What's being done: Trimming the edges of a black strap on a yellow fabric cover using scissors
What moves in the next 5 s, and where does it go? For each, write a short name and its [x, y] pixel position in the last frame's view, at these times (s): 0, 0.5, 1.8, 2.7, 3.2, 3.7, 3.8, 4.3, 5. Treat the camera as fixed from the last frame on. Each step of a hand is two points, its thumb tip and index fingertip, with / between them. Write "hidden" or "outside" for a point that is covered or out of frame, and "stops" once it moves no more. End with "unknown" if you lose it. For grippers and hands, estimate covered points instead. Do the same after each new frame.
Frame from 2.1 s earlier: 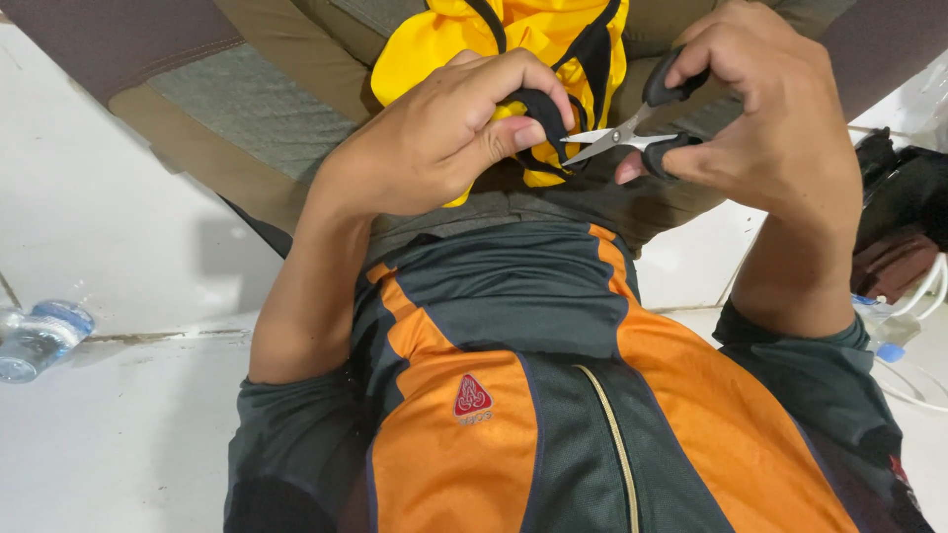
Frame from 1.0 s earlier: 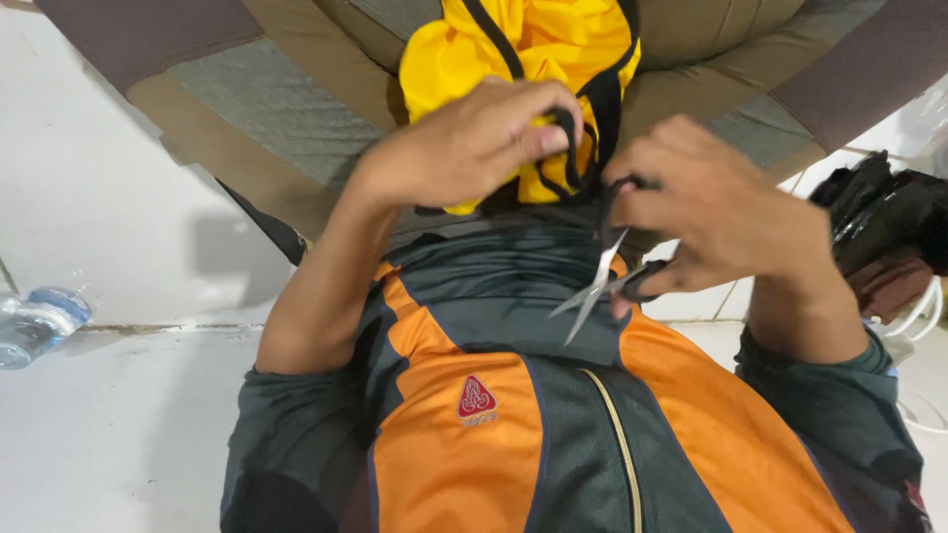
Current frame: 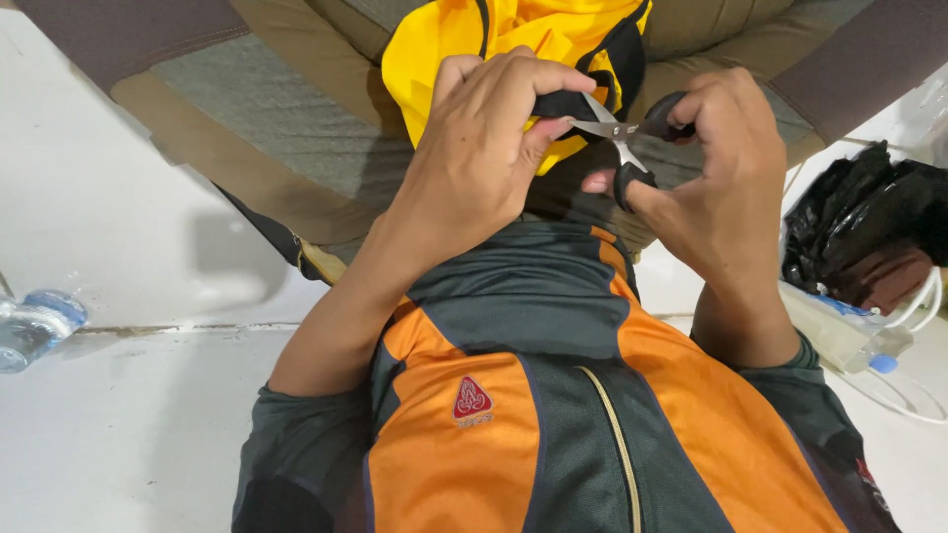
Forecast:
black-handled scissors: [616, 132] [608, 132] [653, 99] [657, 139] [655, 136] [666, 137] [660, 134] [651, 132] [655, 138]
left hand: [563, 130]/[584, 87] [566, 124]/[575, 69] [538, 114]/[567, 82] [568, 147]/[563, 69] [561, 140]/[567, 68] [552, 125]/[567, 56] [553, 127]/[569, 57] [549, 129]/[569, 57] [554, 130]/[556, 48]
right hand: [579, 178]/[674, 141] [575, 180]/[671, 157] [590, 163]/[684, 110] [665, 184]/[726, 122] [669, 185]/[727, 118] [661, 183]/[749, 118] [648, 182]/[745, 117] [650, 184]/[724, 117] [641, 184]/[716, 118]

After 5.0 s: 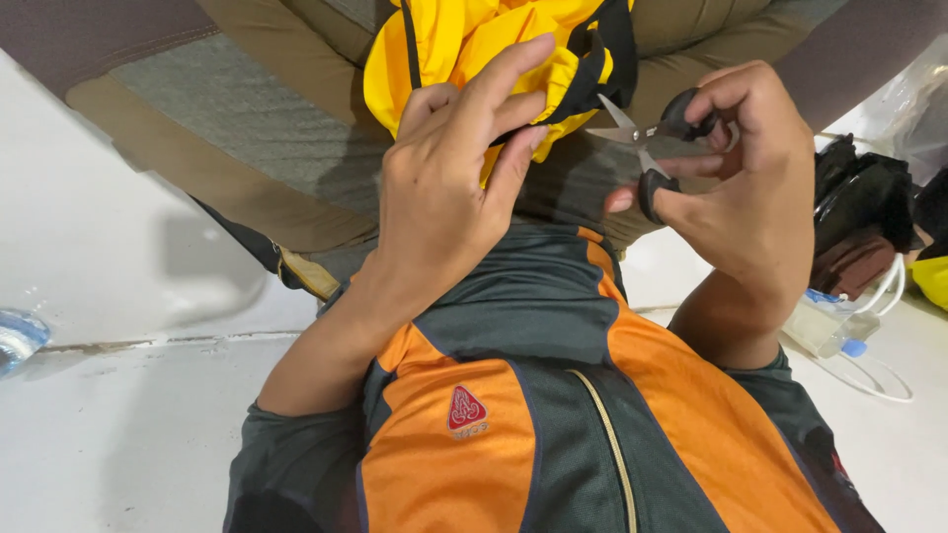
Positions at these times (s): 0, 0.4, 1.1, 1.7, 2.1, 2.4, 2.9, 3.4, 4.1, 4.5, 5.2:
black-handled scissors: [637, 136] [634, 124] [618, 137] [622, 129] [615, 126] [610, 126] [837, 137] [626, 167] [857, 66] [817, 102] [718, 93]
yellow fabric cover with black straps: [496, 59] [500, 59] [496, 59] [494, 60] [490, 61] [489, 60] [499, 62] [503, 63] [517, 64] [510, 61] [504, 61]
left hand: [537, 130]/[539, 47] [539, 138]/[534, 50] [532, 138]/[526, 42] [528, 133]/[524, 41] [521, 134]/[520, 36] [521, 132]/[524, 30] [527, 149]/[521, 39] [542, 154]/[549, 33] [544, 157]/[549, 47] [528, 149]/[550, 55] [540, 148]/[577, 56]
right hand: [624, 182]/[697, 116] [635, 166]/[711, 113] [634, 174]/[691, 135] [649, 170]/[700, 131] [651, 161]/[690, 138] [616, 150]/[684, 155] [678, 174]/[704, 95] [584, 122]/[645, 119] [726, 73]/[814, 30] [672, 94]/[775, 50] [627, 109]/[722, 71]

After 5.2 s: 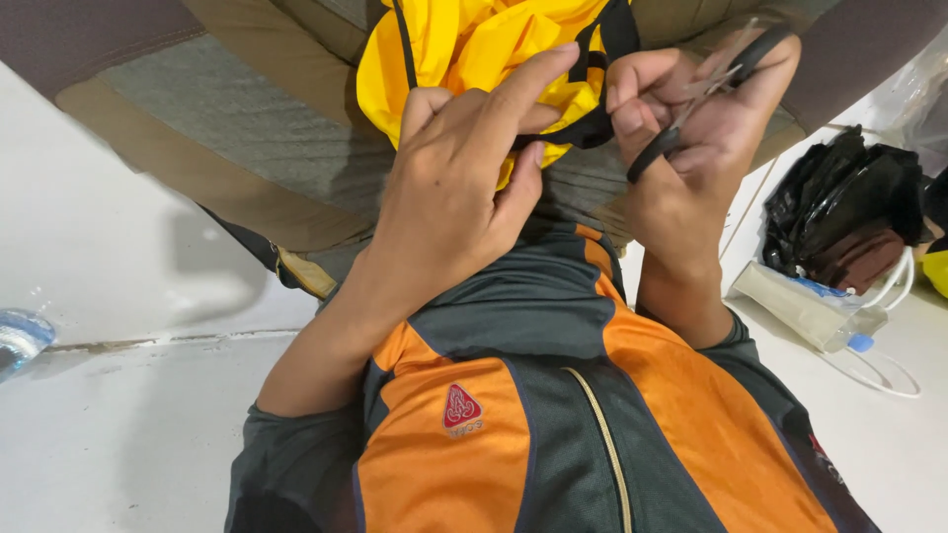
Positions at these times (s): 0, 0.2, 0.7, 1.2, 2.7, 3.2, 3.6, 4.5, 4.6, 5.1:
black-handled scissors: [705, 90] [706, 90] [766, 79] [665, 91] [607, 139] [612, 135] [614, 132] [611, 138] [613, 138] [605, 139]
yellow fabric cover with black straps: [493, 62] [487, 64] [480, 60] [486, 62] [475, 59] stops
left hand: [531, 148]/[563, 56] [579, 160]/[577, 79] [536, 124]/[539, 89] [549, 122]/[526, 105] [542, 134]/[536, 116] [549, 140]/[534, 117] [546, 142]/[530, 115] [544, 136]/[539, 104] stops
right hand: [616, 108]/[709, 69] [611, 114]/[697, 77] [659, 100]/[749, 63] [585, 136]/[657, 69] [600, 179]/[670, 145] [647, 175]/[676, 138] [631, 147]/[680, 140] [604, 179]/[675, 155] [608, 176]/[675, 153] [591, 178]/[664, 162]

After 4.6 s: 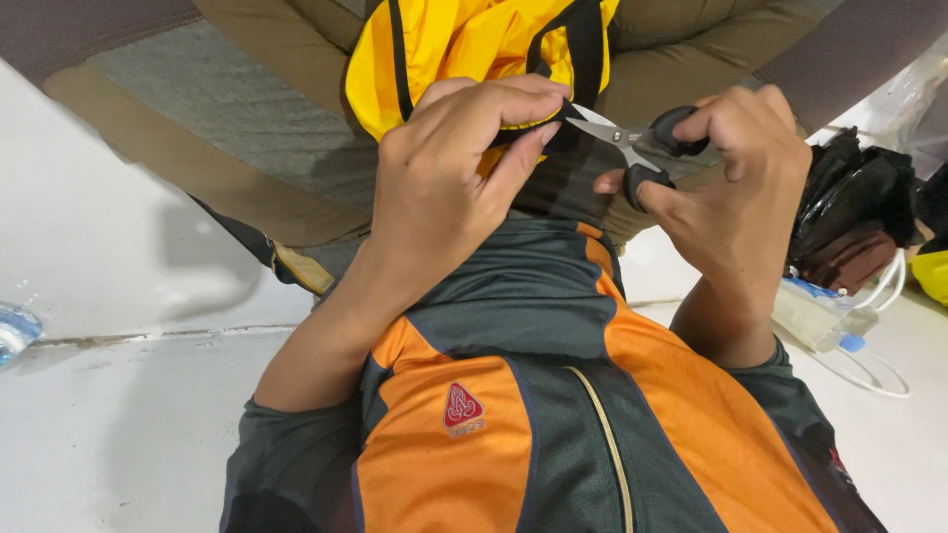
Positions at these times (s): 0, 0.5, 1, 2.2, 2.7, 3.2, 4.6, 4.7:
black-handled scissors: [619, 136] [611, 137] [603, 133] [639, 117] [691, 117] [809, 81] [706, 115] [702, 113]
left hand: [550, 132]/[548, 102] [544, 133]/[546, 100] [530, 128]/[534, 98] [541, 123]/[533, 93] [564, 151]/[564, 115] [563, 149]/[562, 104] [557, 139]/[536, 61] [561, 157]/[539, 69]
right hand: [613, 175]/[683, 152] [595, 177]/[672, 162] [619, 169]/[668, 155] [577, 166]/[662, 120] [592, 133]/[610, 109] [660, 94]/[655, 100] [603, 129]/[621, 112] [596, 135]/[614, 118]

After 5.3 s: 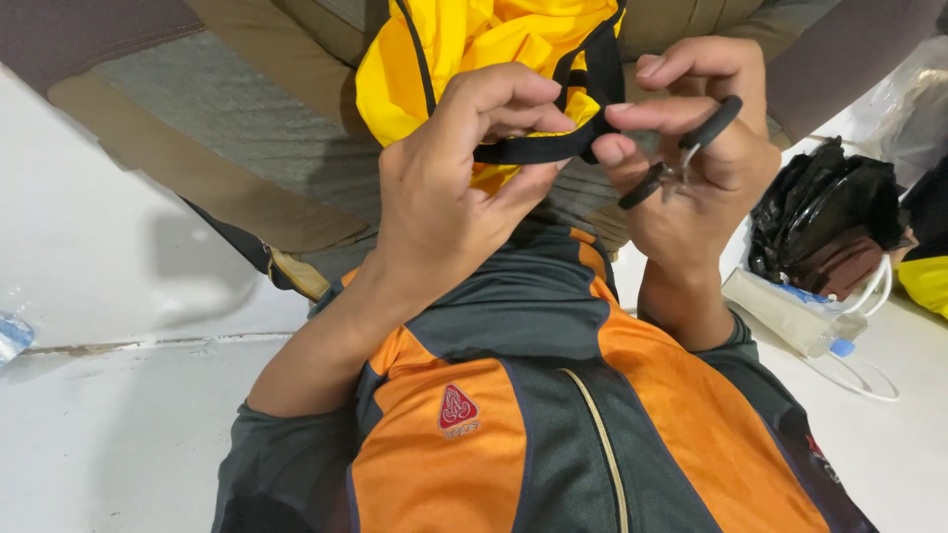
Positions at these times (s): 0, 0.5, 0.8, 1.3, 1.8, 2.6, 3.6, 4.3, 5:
black-handled scissors: [677, 167] [669, 205] [808, 174] [656, 218] [698, 211] [664, 216] [676, 189] [647, 125] [653, 166]
yellow fabric cover with black straps: [492, 59] [492, 66] [492, 64] [490, 66] [486, 70] [481, 73] [494, 75] [492, 103] [488, 81]
left hand: [559, 167]/[540, 87] [559, 168]/[549, 86] [555, 157]/[534, 79] [551, 173]/[539, 89] [549, 172]/[550, 83] [544, 161]/[550, 87] [561, 170]/[581, 104] [513, 249]/[555, 210] [539, 156]/[540, 98]
right hand: [590, 136]/[610, 120] [594, 125]/[606, 128] [650, 110]/[655, 109] [572, 146]/[591, 151] [593, 147]/[605, 144] [567, 142]/[583, 145] [578, 140]/[590, 143] [645, 166]/[675, 115] [594, 211]/[627, 96]

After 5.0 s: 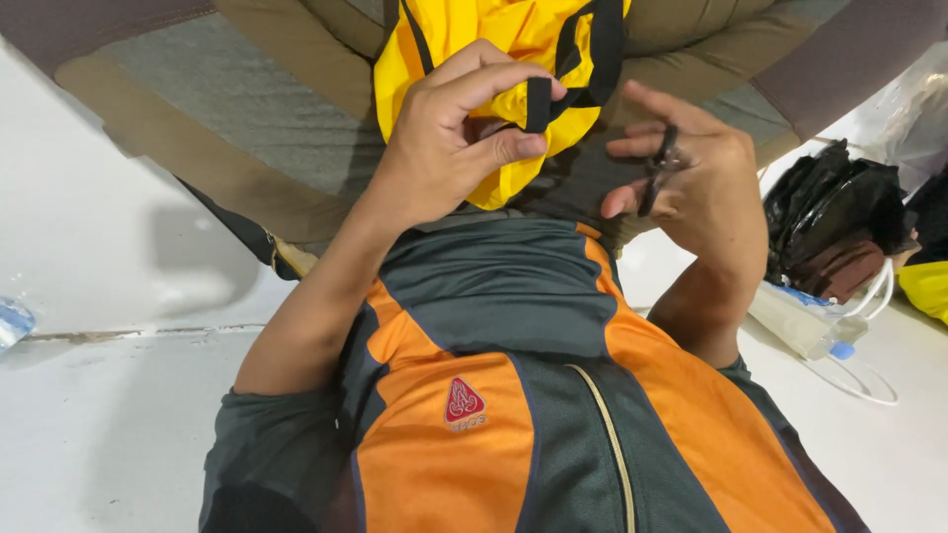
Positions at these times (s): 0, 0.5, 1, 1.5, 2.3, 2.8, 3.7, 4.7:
black-handled scissors: [662, 163] [609, 130] [649, 126] [630, 150] [625, 152] [650, 137] [624, 144] [668, 110]
yellow fabric cover with black straps: [499, 71] [503, 78] [491, 69] [490, 72] [480, 70] [482, 69] [475, 68] [490, 73]
left hand: [549, 150]/[552, 90] [580, 193]/[589, 137] [569, 143]/[556, 88] [566, 153]/[560, 99] [551, 155]/[551, 95] [552, 152]/[566, 89] [557, 151]/[565, 110] [555, 124]/[575, 71]
right hand: [601, 208]/[639, 91] [552, 171]/[576, 122] [583, 170]/[677, 132] [597, 171]/[679, 150] [637, 171]/[676, 160] [574, 168]/[677, 137] [606, 168]/[684, 152] [575, 169]/[647, 91]

